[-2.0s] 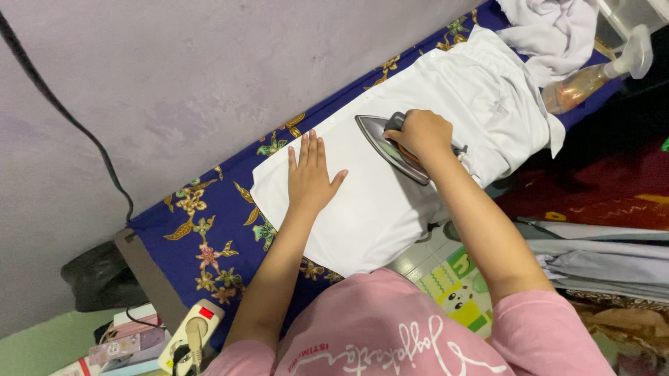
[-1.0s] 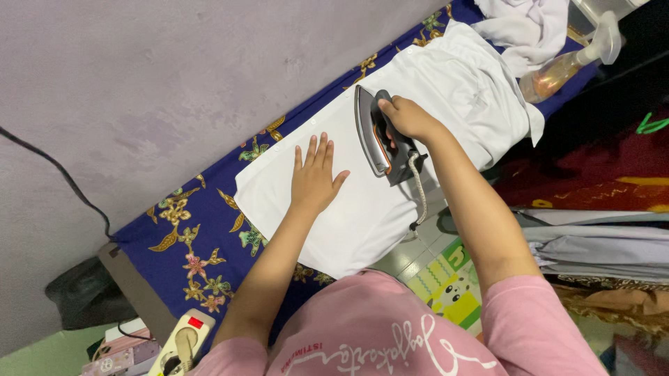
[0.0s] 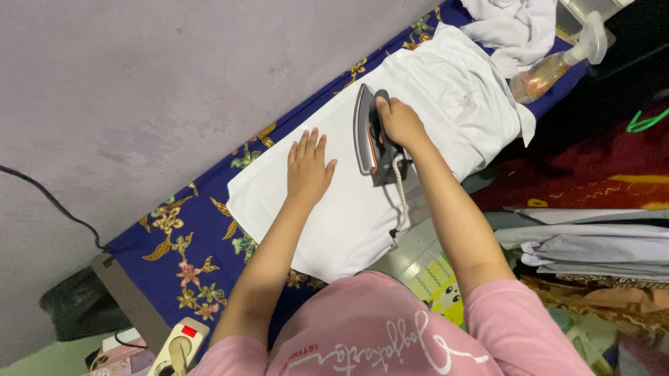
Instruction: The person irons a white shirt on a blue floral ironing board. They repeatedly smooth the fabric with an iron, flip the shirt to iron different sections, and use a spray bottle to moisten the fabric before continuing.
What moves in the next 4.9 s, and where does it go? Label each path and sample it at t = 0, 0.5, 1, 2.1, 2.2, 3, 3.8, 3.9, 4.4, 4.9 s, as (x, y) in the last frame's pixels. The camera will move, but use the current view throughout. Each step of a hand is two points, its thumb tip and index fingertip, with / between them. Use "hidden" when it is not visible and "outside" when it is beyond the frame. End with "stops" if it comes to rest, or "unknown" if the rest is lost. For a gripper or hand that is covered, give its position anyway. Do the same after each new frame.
grey and black clothes iron: (376, 136) (386, 159) (384, 166) (414, 163) (430, 164) (462, 149) (471, 151) (469, 151) (453, 150) (455, 136)
white collared shirt: (380, 156) (380, 156) (380, 156) (396, 153) (403, 156) (427, 142) (431, 143) (430, 144) (427, 148) (422, 152)
left hand: (335, 161)/(323, 136) (338, 161)/(325, 136) (345, 159)/(338, 134) (418, 172)/(415, 126) (418, 173)/(432, 132) (473, 154)/(476, 126) (480, 156)/(482, 130) (479, 157)/(480, 132) (461, 151)/(458, 127) (463, 132)/(459, 108)
right hand: (379, 97)/(384, 115) (395, 125)/(397, 143) (395, 132)/(397, 147) (478, 107)/(479, 108) (487, 113)/(489, 112) (528, 109)/(537, 107) (551, 91)/(557, 92) (553, 90)/(558, 90) (537, 84)/(542, 80) (517, 81)/(517, 83)

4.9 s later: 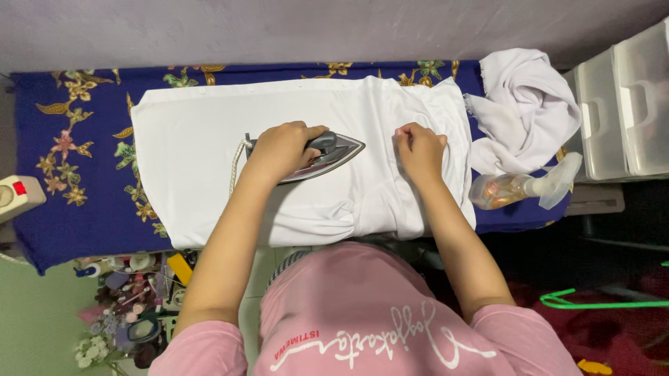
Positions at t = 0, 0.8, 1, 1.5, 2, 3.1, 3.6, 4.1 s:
grey and black clothes iron: (308, 155) (303, 146) (280, 142) (300, 142) (293, 144) (304, 155) (308, 160) (328, 153)
left hand: (317, 154)/(324, 130) (314, 142)/(316, 113) (292, 133)/(289, 107) (307, 124)/(292, 105) (212, 175)/(196, 149) (247, 163)/(220, 130) (225, 156)/(193, 130) (231, 158)/(199, 133)
right hand: (397, 133)/(399, 136) (380, 136)/(383, 142) (387, 135)/(391, 140) (377, 131)/(383, 124) (281, 123)/(286, 113) (307, 143)/(307, 138) (308, 152)/(309, 146) (329, 145)/(329, 140)

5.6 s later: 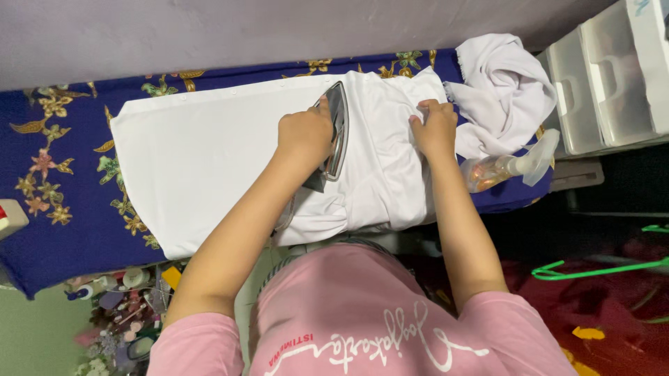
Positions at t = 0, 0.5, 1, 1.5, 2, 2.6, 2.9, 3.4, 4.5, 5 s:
grey and black clothes iron: (327, 138) (303, 124) (304, 130) (326, 140) (314, 146) (331, 148) (344, 147) (333, 149) (340, 144) (355, 135)
left hand: (323, 137)/(321, 95) (306, 121)/(308, 88) (309, 130)/(319, 104) (332, 140)/(344, 117) (319, 153)/(336, 128) (335, 152)/(353, 129) (350, 150)/(367, 127) (337, 153)/(357, 131) (345, 147)/(360, 121) (362, 138)/(376, 111)
right hand: (412, 117)/(422, 103) (415, 119)/(435, 113) (429, 131)/(438, 102) (427, 117)/(445, 108) (440, 115)/(445, 109) (433, 131)/(450, 128) (434, 133)/(445, 125) (436, 132)/(450, 124) (425, 124)/(418, 119) (425, 125)/(420, 115)

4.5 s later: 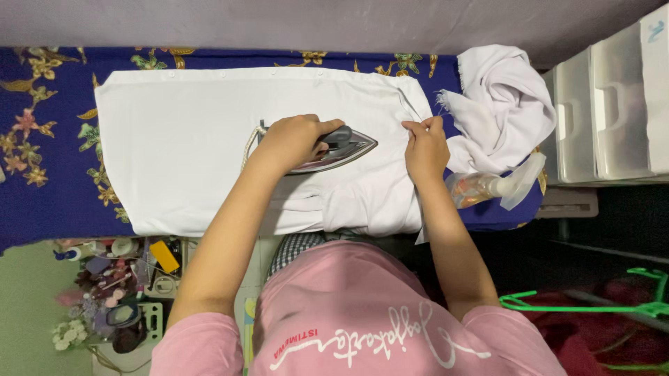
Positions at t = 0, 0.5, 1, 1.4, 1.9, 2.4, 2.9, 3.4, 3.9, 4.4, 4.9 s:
grey and black clothes iron: (319, 147) (335, 139) (305, 130) (343, 128) (305, 124) (306, 124) (348, 125) (306, 116) (311, 108) (332, 106) (303, 107)
left hand: (323, 151)/(341, 125) (342, 143)/(359, 117) (308, 132)/(323, 106) (355, 129)/(366, 103) (326, 108)/(309, 104) (338, 98)/(316, 105) (387, 109)/(361, 110) (335, 92)/(309, 98) (343, 85)/(317, 90) (368, 85)/(341, 85) (335, 90)/(308, 89)
right hand: (410, 134)/(404, 128) (410, 134)/(406, 124) (412, 133)/(408, 124) (415, 131)/(410, 123) (418, 130)/(411, 121) (419, 128)/(415, 121) (412, 118)/(409, 112) (413, 108)/(410, 101) (414, 101)/(420, 80) (425, 94)/(428, 71) (409, 105)/(433, 68)

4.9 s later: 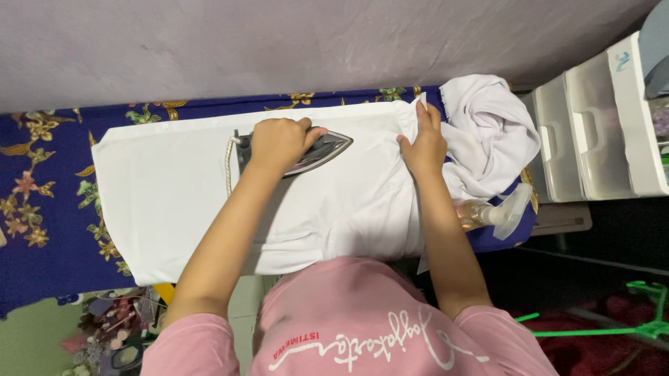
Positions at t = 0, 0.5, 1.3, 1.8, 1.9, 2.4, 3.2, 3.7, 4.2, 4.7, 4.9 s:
grey and black clothes iron: (298, 150) (326, 150) (315, 139) (294, 139) (294, 139) (295, 151) (336, 155) (333, 153) (332, 157) (335, 154) (338, 152)
left hand: (327, 133)/(302, 133) (362, 132)/(335, 131) (348, 115)/(321, 118) (318, 107)/(293, 116) (318, 106)/(293, 116) (312, 116)/(291, 129) (352, 130)/(342, 134) (279, 141)/(283, 130) (282, 152)/(285, 132) (279, 149)/(280, 128) (278, 146)/(278, 126)
right hand: (400, 139)/(420, 104) (410, 138)/(425, 100) (400, 112)/(395, 102) (408, 111)/(403, 101) (406, 112)/(401, 102) (403, 113)/(399, 103) (398, 120)/(398, 99) (337, 134)/(337, 118) (335, 137)/(335, 140) (335, 137)/(335, 140) (338, 135)/(339, 136)

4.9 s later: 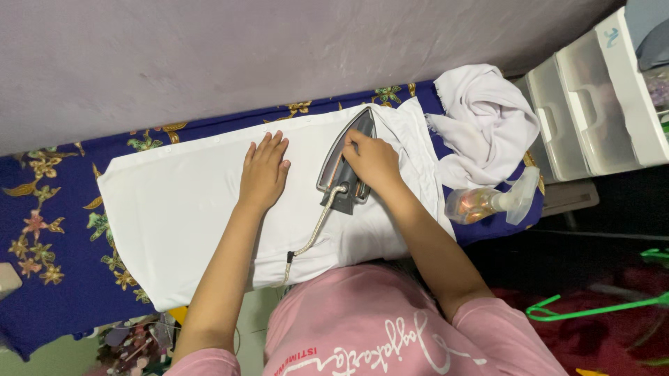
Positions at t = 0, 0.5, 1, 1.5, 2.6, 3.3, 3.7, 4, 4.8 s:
grey and black clothes iron: (348, 161) (349, 157) (358, 157) (354, 159) (339, 149) (343, 151) (366, 154) (359, 158) (361, 158)
left hand: (287, 160)/(285, 140) (282, 143)/(288, 134) (368, 164)/(366, 113) (351, 159)/(368, 121) (338, 145)/(346, 106) (347, 152)/(364, 117) (369, 153)/(392, 125) (361, 160)/(384, 130) (362, 157)/(388, 131)
right hand: (347, 144)/(348, 145) (352, 137)/(349, 139) (415, 126)/(424, 110) (428, 120)/(434, 117) (416, 118)/(427, 118) (416, 141)/(430, 125) (421, 140)/(430, 132) (427, 157)/(441, 144) (438, 149)/(453, 139)

